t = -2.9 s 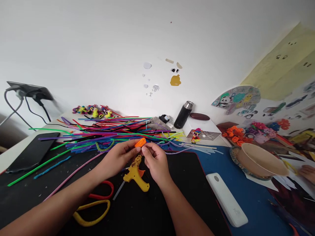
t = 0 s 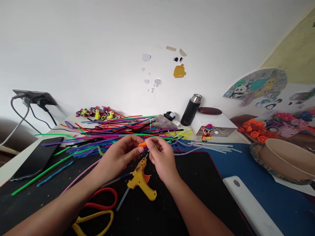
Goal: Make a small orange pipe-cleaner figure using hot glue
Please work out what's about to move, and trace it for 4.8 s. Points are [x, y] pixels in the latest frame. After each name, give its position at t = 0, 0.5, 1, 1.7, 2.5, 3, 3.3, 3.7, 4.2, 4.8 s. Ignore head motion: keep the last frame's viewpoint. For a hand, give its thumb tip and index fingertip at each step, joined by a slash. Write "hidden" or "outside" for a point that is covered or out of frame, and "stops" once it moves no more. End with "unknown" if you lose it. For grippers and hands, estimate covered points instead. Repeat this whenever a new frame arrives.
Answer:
small orange pipe-cleaner figure: [143, 144] [143, 142] [143, 145] [144, 146] [143, 146] [142, 149] [144, 149] [144, 149] [144, 151] [143, 148]
left hand: [146, 147]/[144, 145] [143, 143]/[138, 144] [144, 145]/[139, 147] [144, 147]/[139, 148] [144, 146]/[138, 148] [148, 153]/[142, 150] [146, 150]/[141, 152] [146, 149]/[140, 153] [146, 148]/[140, 152] [140, 146]/[130, 154]
right hand: [147, 138]/[147, 143] [151, 136]/[148, 144] [145, 141]/[145, 146] [147, 140]/[149, 149] [145, 141]/[145, 144] [145, 141]/[148, 147] [145, 141]/[148, 148] [145, 141]/[149, 150] [142, 142]/[146, 151] [147, 138]/[149, 147]

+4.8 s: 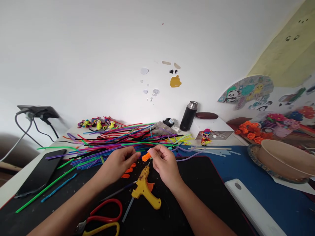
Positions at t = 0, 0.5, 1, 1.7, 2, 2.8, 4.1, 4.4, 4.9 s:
left hand: [143, 155]/[133, 163] [148, 159]/[145, 158] [147, 155]/[141, 158] [145, 157]/[142, 160] [144, 156]/[140, 158] [147, 163]/[140, 164] [148, 158]/[149, 160] [148, 158]/[148, 159] [148, 158]/[146, 160]
right hand: [149, 147]/[151, 155] [149, 148]/[151, 155] [153, 145]/[150, 152] [148, 151]/[146, 156] [150, 151]/[145, 154] [152, 155]/[140, 156] [148, 151]/[144, 150] [151, 149]/[146, 151] [148, 152]/[144, 151]

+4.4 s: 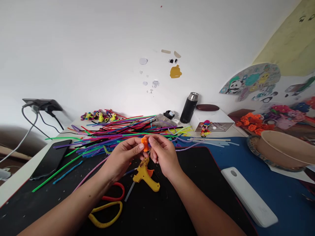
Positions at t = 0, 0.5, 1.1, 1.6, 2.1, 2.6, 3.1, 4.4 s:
small orange pipe-cleaner figure: [146, 144] [144, 144] [128, 130] [112, 122] [105, 118] [110, 121] [117, 125] [138, 143]
yellow hot glue gun: [143, 174] [143, 174] [143, 174] [142, 173] [139, 169] [143, 156] [142, 157] [151, 128]
left hand: [146, 145]/[147, 147] [147, 145]/[145, 147] [129, 129]/[128, 132] [113, 121]/[115, 125] [104, 118]/[107, 123] [109, 119]/[111, 124] [117, 123]/[118, 128] [141, 144]/[142, 144]
right hand: [149, 137]/[145, 139] [146, 139]/[143, 140] [132, 163]/[139, 156] [137, 191]/[143, 169] [143, 172]/[140, 167] [145, 148]/[146, 146] [140, 151]/[142, 152] [147, 141]/[151, 141]

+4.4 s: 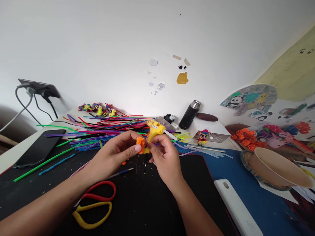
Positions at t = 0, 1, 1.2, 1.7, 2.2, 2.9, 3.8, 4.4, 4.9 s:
small orange pipe-cleaner figure: [141, 144] [125, 143] [126, 134] [130, 114] [121, 110] [130, 123] [132, 131] [151, 146] [148, 145]
yellow hot glue gun: [154, 130] [171, 128] [171, 127] [169, 127] [170, 128] [167, 129] [161, 131] [157, 129] [152, 127]
pile of multicolored pipe cleaners: [116, 130] [117, 131] [118, 128] [119, 122] [121, 122] [116, 122] stops
left hand: [144, 145]/[144, 146] [129, 146]/[124, 148] [129, 138]/[127, 138] [134, 113]/[129, 115] [127, 111]/[121, 113] [134, 124]/[129, 125] [135, 130]/[132, 133] [154, 150]/[153, 150] [150, 150]/[150, 147]
right hand: [148, 143]/[151, 143] [174, 135]/[176, 135] [173, 135]/[176, 136] [172, 135]/[175, 136] [171, 135]/[175, 136] [169, 135]/[173, 137] [163, 138]/[168, 139] [158, 137]/[165, 140] [157, 136]/[157, 137]

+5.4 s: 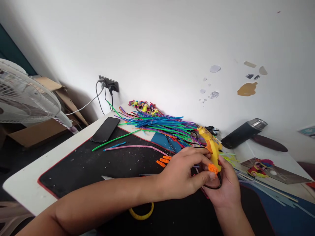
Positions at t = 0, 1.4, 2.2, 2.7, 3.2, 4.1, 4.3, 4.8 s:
small orange pipe-cleaner figure: [213, 169] [189, 134] [191, 138] stops
yellow hot glue gun: [212, 144] [218, 156] [214, 157] [215, 157] [216, 157] [216, 158] [215, 158] [213, 156]
left hand: [217, 178]/[216, 172] [193, 136]/[187, 134] [197, 142]/[190, 138] [197, 142]/[190, 139] [196, 142]/[190, 139] stops
right hand: [217, 154]/[211, 150] [221, 157]/[200, 163] [216, 157]/[200, 169] [215, 157]/[200, 170] [218, 157]/[201, 171] [216, 158]/[202, 175] [216, 159]/[202, 175] [214, 157]/[197, 166]

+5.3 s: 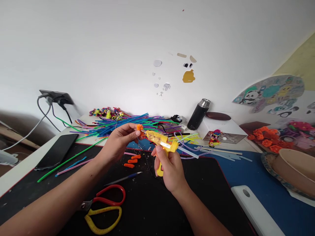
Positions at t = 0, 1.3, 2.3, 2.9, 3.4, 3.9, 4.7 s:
right hand: [158, 144]/[152, 157] [158, 145]/[155, 162] [158, 145]/[157, 166] [157, 144]/[155, 164] [155, 145]/[155, 165] [157, 144]/[155, 161] [162, 139]/[152, 149]

